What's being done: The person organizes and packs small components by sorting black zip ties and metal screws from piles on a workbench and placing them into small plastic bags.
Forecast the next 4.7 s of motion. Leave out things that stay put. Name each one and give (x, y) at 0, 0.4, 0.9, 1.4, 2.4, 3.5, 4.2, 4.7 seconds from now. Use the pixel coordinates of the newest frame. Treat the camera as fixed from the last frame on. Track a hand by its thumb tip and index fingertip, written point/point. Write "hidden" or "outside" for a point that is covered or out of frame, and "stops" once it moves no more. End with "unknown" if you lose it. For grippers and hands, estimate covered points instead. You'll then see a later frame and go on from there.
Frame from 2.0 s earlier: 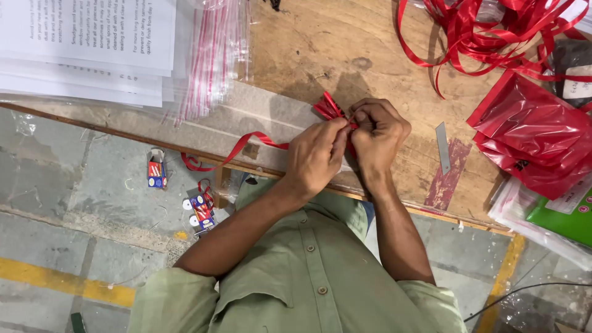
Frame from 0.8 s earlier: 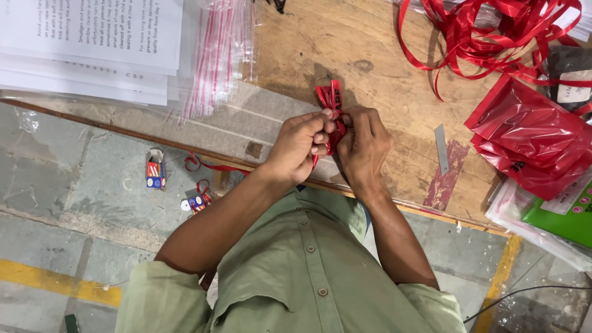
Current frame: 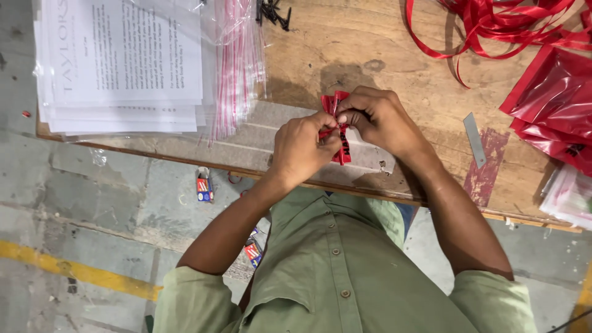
small red plastic packet: (337, 128) (330, 124) (318, 127) (323, 113) (321, 125) (337, 135) (333, 144) (328, 110)
long red satin ribbon: (328, 130) (308, 157) (283, 191) (280, 174) (281, 175) (333, 128) (324, 140) (279, 152)
left hand: (336, 137)/(333, 127) (326, 135)/(332, 113) (302, 147)/(317, 125) (324, 116)/(326, 118) (320, 116)/(327, 120) (318, 137)/(324, 126) (314, 144)/(321, 138) (310, 103)/(317, 109)
right hand: (344, 119)/(340, 112) (343, 117)/(335, 106) (325, 126)/(320, 117) (330, 136)/(333, 114) (332, 127)/(332, 105) (351, 125)/(352, 122) (349, 132)/(351, 134) (342, 151)/(335, 131)

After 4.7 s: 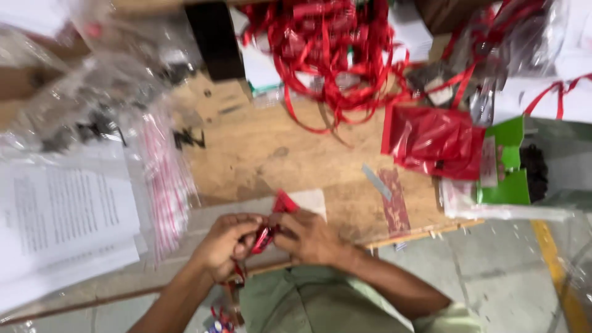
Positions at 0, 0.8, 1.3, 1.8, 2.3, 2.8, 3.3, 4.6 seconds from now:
small red plastic packet: (272, 224) (253, 219) (265, 208) (267, 212) (279, 214) (269, 212) (275, 203) (277, 182)
long red satin ribbon: (240, 270) (243, 275) hidden hidden hidden (250, 273) (257, 263) (249, 253)
left hand: (257, 223)/(265, 225) (266, 215)/(271, 213) (265, 214)/(264, 198) (264, 215)/(265, 203) (280, 219)/(278, 202) (283, 211)/(289, 211) (285, 210)/(292, 212) (272, 205)/(276, 207)
right hand: (293, 253)/(281, 239) (282, 218)/(270, 206) (277, 207)/(269, 203) (274, 195)/(271, 192) (295, 198)/(290, 198) (294, 214)/(289, 205) (294, 214)/(294, 204) (293, 190)/(290, 186)

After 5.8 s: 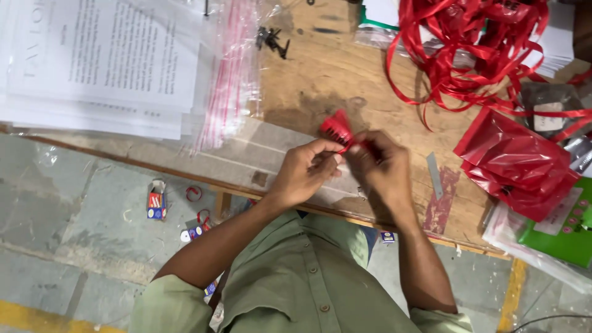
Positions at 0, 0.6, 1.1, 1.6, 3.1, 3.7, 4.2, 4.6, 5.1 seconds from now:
small red plastic packet: (344, 136) (398, 38) stops
long red satin ribbon: (342, 151) (336, 126) (340, 129) (377, 113) (361, 159) (357, 163) (351, 162) (355, 121) (344, 104)
metal cutter blade: (435, 175) (440, 148) (444, 129) (417, 152) hidden hidden hidden hidden (361, 172)
left hand: (336, 159)/(341, 151) (304, 196)/(302, 181) (312, 199)/(313, 188) (342, 187)/(348, 174) (336, 211)/(355, 201) (342, 199)/(353, 192) (341, 197)/(341, 191) (350, 178)/(350, 171) (352, 162)/(337, 158)
right hand: (352, 148)/(353, 145) (425, 108)/(438, 87) (422, 166)/(454, 135) (425, 176)/(430, 161) (355, 218)/(349, 216) (359, 216)/(351, 215) (358, 216)/(349, 215) (366, 204)/(359, 197) (375, 196)/(373, 197)

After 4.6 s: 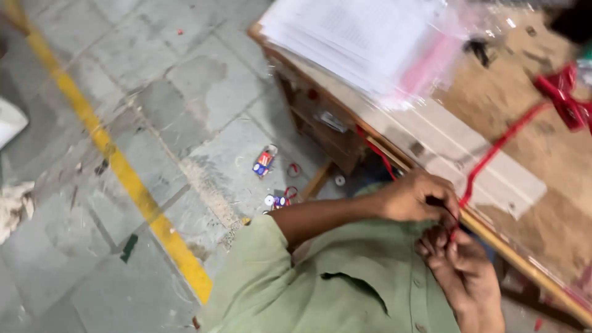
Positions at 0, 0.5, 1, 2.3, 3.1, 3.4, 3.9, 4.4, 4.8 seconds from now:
small red plastic packet: (564, 97) (564, 97) (564, 97) (564, 97) (564, 97) (564, 97) (538, 103) outside outside
long red satin ribbon: (476, 171) (480, 149) (471, 153) (461, 210) (460, 188) (455, 197) (435, 180) (368, 211) (356, 214)
metal cutter blade: hidden (468, 217) (470, 220) hidden (524, 255) (510, 202) (527, 188) stops
left hand: (448, 218)/(452, 212) (460, 203)/(449, 193) (456, 206)/(449, 196) (435, 233)/(437, 235) (407, 228)/(446, 189) (364, 233)/(401, 194) (355, 223)/(383, 192) (356, 221)/(381, 192) (355, 213)/(368, 196)
right hand: (454, 251)/(446, 242) (473, 243)/(466, 245) (474, 244)/(467, 249) (464, 270)/(439, 262) (506, 279)/(500, 290) (500, 222)/(508, 216) (506, 139)/(532, 126) outside outside

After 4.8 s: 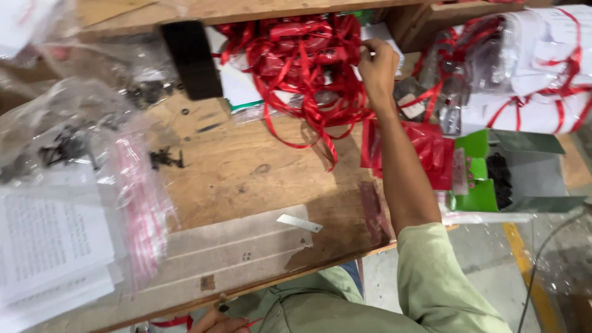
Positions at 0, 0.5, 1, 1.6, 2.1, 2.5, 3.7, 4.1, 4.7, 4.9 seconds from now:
long red satin ribbon: (248, 325) (244, 329) outside outside outside (238, 324) hidden hidden hidden hidden
metal cutter blade: (300, 223) (300, 223) (300, 223) (346, 218) (372, 216) (392, 221) stops
large clear plastic bag: (65, 130) (65, 130) hidden hidden hidden hidden (56, 123) (102, 153) (200, 152) (206, 158)
handful of black screws: (63, 148) hidden hidden hidden hidden hidden (92, 200) (138, 232) (177, 218) (189, 217)
left hand: (248, 324)/(242, 300) outside outside/(237, 331) outside outside outside/(221, 331) outside/(45, 278) outside/(32, 293) (70, 327)/(85, 279) (73, 310)/(102, 261)
right hand: (364, 47)/(364, 43) (359, 176)/(361, 162) (369, 277)/(384, 234) (350, 269)/(355, 225) (368, 252)/(372, 222) (297, 252)/(286, 228) unknown

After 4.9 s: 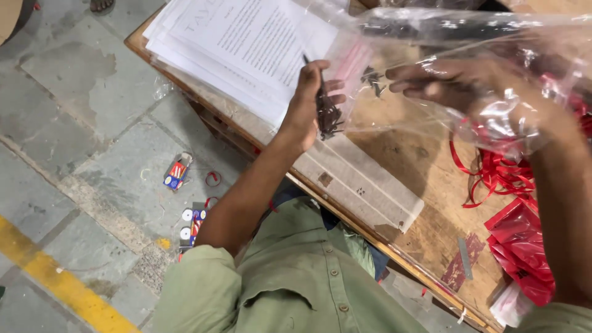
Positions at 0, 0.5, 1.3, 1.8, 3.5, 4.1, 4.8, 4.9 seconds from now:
large clear plastic bag: (435, 83) (438, 135) (430, 157) (438, 178) (324, 60) (322, 77) (347, 77) (352, 77)
handful of black screws: (327, 109) (326, 135) (331, 140) (366, 131) (434, 114) (402, 102) (403, 88) (403, 88)
left hand: (310, 65)/(327, 63) (336, 99)/(345, 104) (337, 109)/(355, 116) (377, 92)/(389, 122) outside (208, 4)/(197, 17) (275, 12)/(286, 14) (275, 12)/(288, 14)
right hand: (428, 102)/(403, 81) (388, 145)/(370, 125) (442, 123)/(416, 116) (414, 108)/(396, 99) (446, 104)/(439, 92) (408, 90)/(411, 84) (340, 83)/(343, 78) (349, 92)/(351, 82)

